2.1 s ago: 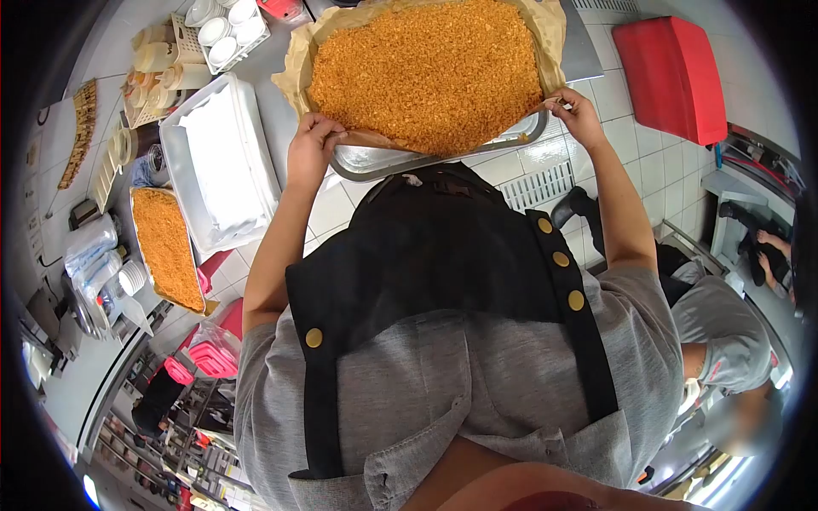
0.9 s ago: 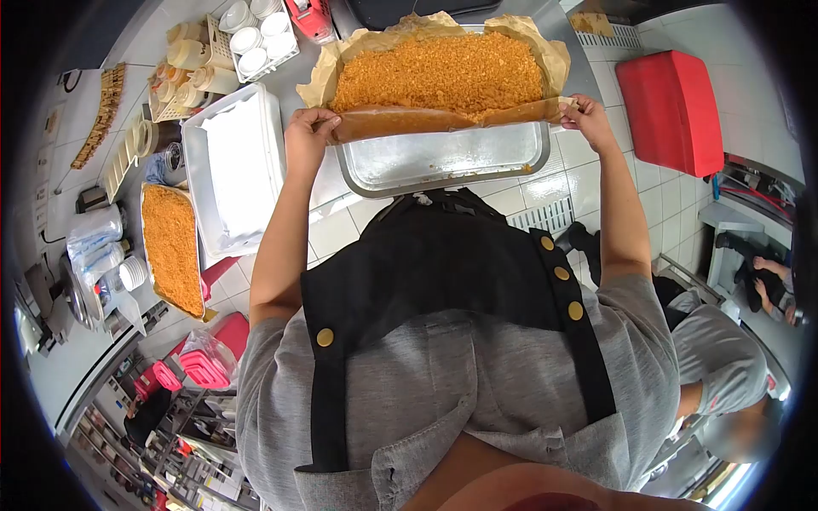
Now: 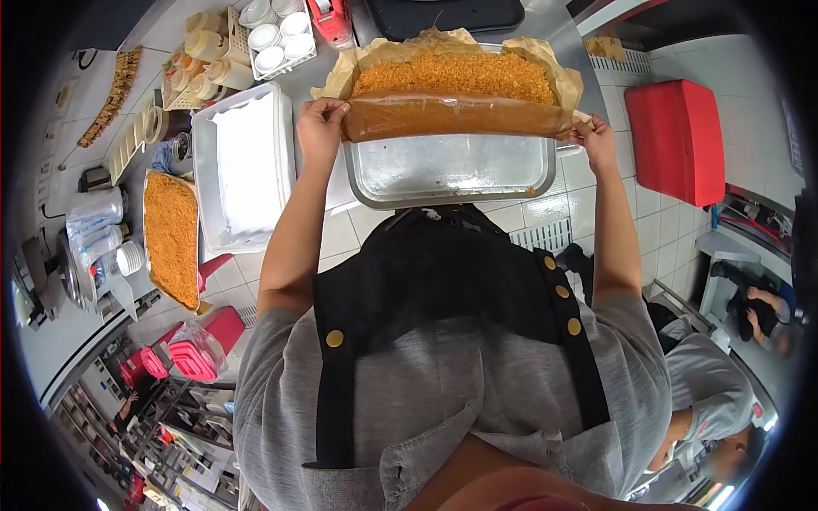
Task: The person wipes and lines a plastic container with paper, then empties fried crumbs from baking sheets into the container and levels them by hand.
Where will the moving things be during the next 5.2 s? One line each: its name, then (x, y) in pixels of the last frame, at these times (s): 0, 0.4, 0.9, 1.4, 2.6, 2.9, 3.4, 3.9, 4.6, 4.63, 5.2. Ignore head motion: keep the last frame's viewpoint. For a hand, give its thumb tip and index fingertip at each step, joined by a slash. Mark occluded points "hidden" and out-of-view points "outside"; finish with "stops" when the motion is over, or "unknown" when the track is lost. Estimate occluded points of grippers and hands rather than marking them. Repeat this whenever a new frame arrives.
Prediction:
brown parchment paper sheet: (450, 100) (449, 102) (447, 115) (448, 105) (446, 92) (444, 92) (448, 97) (452, 103) (440, 94) (437, 93) (225, 135)
batch of orange fried crumbs: (452, 78) (450, 84) (449, 115) (449, 102) (446, 78) (445, 78) (447, 81) (451, 85) (436, 77) (432, 74) (210, 130)
left hand: (345, 107)/(340, 104) (345, 124)/(339, 122) (359, 174)/(355, 166) (350, 153)/(350, 147) (356, 109)/(353, 101) (352, 106)/(350, 97) (347, 107)/(345, 101) (342, 112)/(339, 96) (310, 118)/(305, 110) (300, 121)/(294, 113) (180, 218)/(172, 215)
right hand: (572, 117)/(573, 120) (570, 127)/(570, 131) (557, 163)/(558, 161) (559, 144)/(563, 139) (538, 85)/(540, 80) (534, 83)/(536, 79) (542, 88)/(545, 85) (549, 92)/(551, 88) (566, 60)/(566, 56) (564, 54)/(564, 50) (266, 0)/outside

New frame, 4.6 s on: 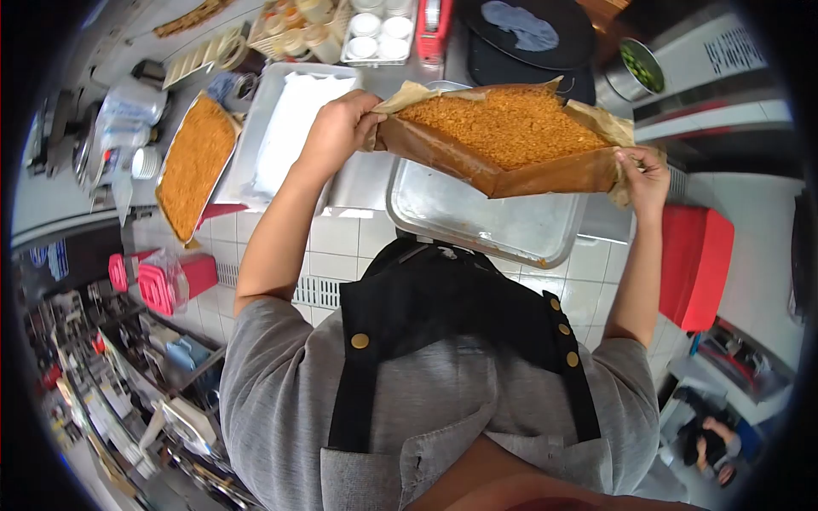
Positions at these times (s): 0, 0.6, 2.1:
brown parchment paper sheet: (501, 146) (308, 94) (268, 78)
batch of orange fried crumbs: (504, 128) (319, 72) (282, 88)
left hand: (376, 116)/(374, 107) (225, 147)/(218, 140) (263, 147)/(260, 144)
right hand: (616, 153)/(618, 149) outside (255, 12)/(253, 7)

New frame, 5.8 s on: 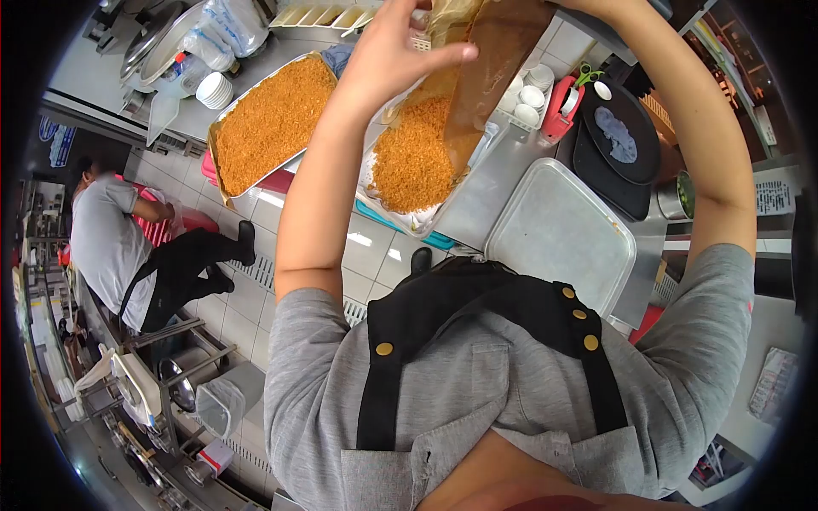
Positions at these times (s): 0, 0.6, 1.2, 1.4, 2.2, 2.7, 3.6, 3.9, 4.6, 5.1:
brown parchment paper sheet: hidden (475, 46) (461, 57) (453, 58) (448, 69) (453, 47) (444, 61) (439, 64) (437, 68) (458, 44)
batch of orange fried crumbs: (415, 158) (424, 155) (424, 178) stops

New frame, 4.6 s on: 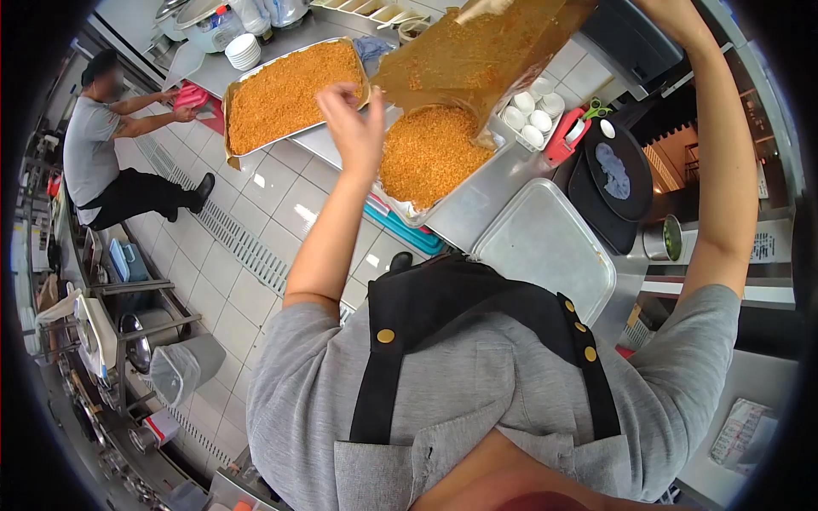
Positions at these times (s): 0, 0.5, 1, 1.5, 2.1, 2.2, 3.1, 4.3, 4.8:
brown parchment paper sheet: (476, 56) (499, 39) (462, 40) (474, 43) (475, 32) (471, 35) (466, 28) (493, 23) (494, 18)
left hand: (384, 96)/(348, 84) (447, 84)/(450, 71) (478, 98)/(484, 85) (479, 83)/(485, 70) (495, 59)/(501, 51) (518, 19)/(526, 9) (475, 84)/(481, 68) (466, 79)/(478, 56) (510, 50)/(521, 38)

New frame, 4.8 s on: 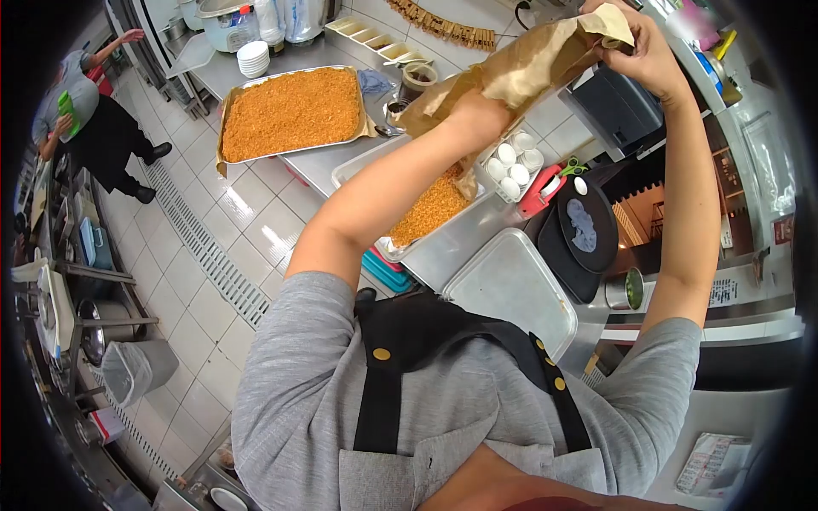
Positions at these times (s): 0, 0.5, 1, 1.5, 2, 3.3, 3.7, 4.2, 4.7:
brown parchment paper sheet: (505, 79) (526, 99) (534, 105) (541, 105) (544, 107) (577, 142) (564, 267) (511, 317) (514, 309)
left hand: (510, 108)/(520, 98) (483, 159)/(507, 154) (504, 169)/(531, 156) (503, 153)/(523, 142) (496, 167)/(506, 159) (421, 181)/(435, 174) (401, 178)/(416, 170) (408, 189)/(421, 181) (410, 200)/(421, 193)
right hand: (606, 52)/(591, 20) (599, 52)/(587, 23) (598, 75)/(591, 30) (602, 73)/(591, 32) (595, 71)/(588, 30) (725, 161)/(733, 155) (679, 334)/(683, 331) (594, 376)/(593, 377) (571, 381)/(576, 376)

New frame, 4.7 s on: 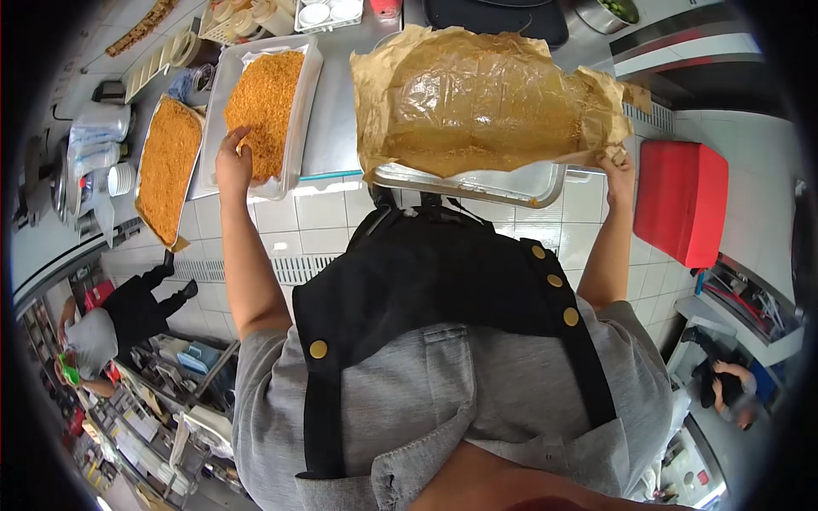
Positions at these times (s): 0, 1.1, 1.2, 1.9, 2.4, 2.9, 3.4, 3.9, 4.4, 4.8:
brown parchment paper sheet: (486, 102) (473, 117) stops
batch of orange fried crumbs: (265, 112) (267, 118) (269, 116) (264, 113) (252, 123) (257, 125) (260, 120) (249, 119) (258, 120) (256, 120)
left hand: (242, 146)/(246, 129) (243, 137)/(243, 123) (237, 125)/(234, 109) (261, 147)/(268, 129) (213, 152)/(227, 148) (223, 90)/(232, 87) (270, 88)/(284, 82) (251, 125)/(261, 119) (270, 96)/(281, 92) (263, 101)/(278, 94)
right hand: (601, 156)/(604, 146) (432, 171)/(418, 139) (353, 178)/(344, 156) (286, 145)/(297, 125) (262, 165)/(286, 133) (255, 171)/(280, 139) stops

